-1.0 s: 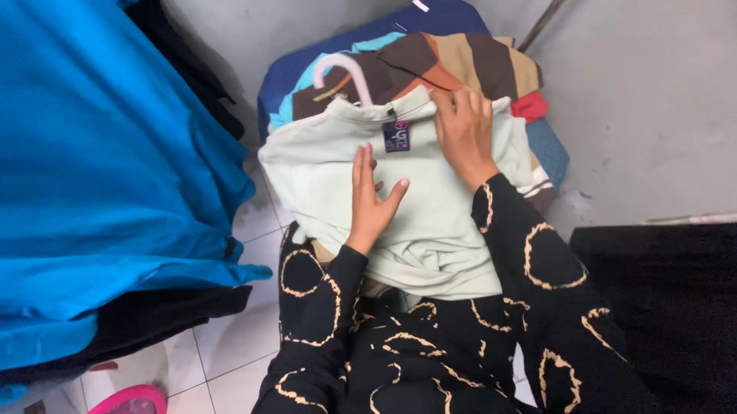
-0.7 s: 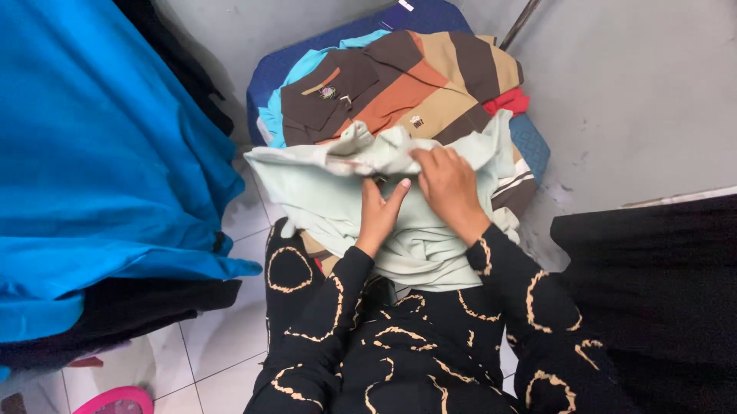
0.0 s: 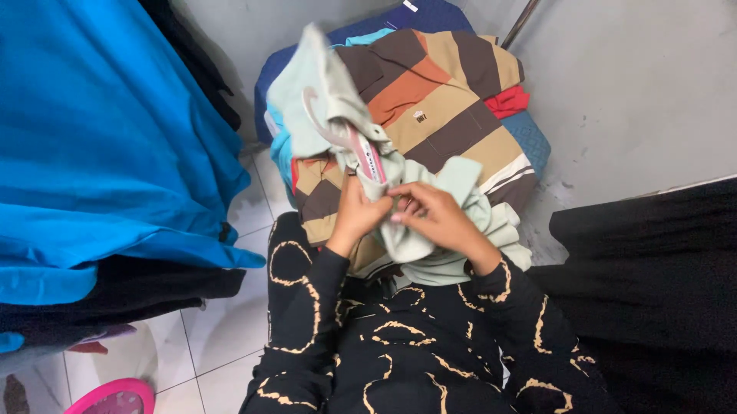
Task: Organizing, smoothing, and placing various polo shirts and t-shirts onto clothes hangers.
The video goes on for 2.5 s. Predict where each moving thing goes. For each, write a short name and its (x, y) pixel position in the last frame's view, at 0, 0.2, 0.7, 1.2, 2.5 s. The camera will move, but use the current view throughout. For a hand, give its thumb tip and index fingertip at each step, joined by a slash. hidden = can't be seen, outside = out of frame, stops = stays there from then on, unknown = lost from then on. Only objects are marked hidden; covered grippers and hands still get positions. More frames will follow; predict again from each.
pale green polo shirt on a pink hanger: (386, 178) (403, 178) (414, 185) (411, 137) (409, 190)
left hand: (389, 204)/(381, 173) (369, 208)/(374, 188) (338, 193)/(351, 171) (280, 100)/(285, 50) (336, 265)/(352, 263)
right hand: (397, 218)/(392, 190) (458, 144)/(479, 117) (473, 143)/(464, 131) (591, 104)/(600, 83) (515, 200)/(534, 198)

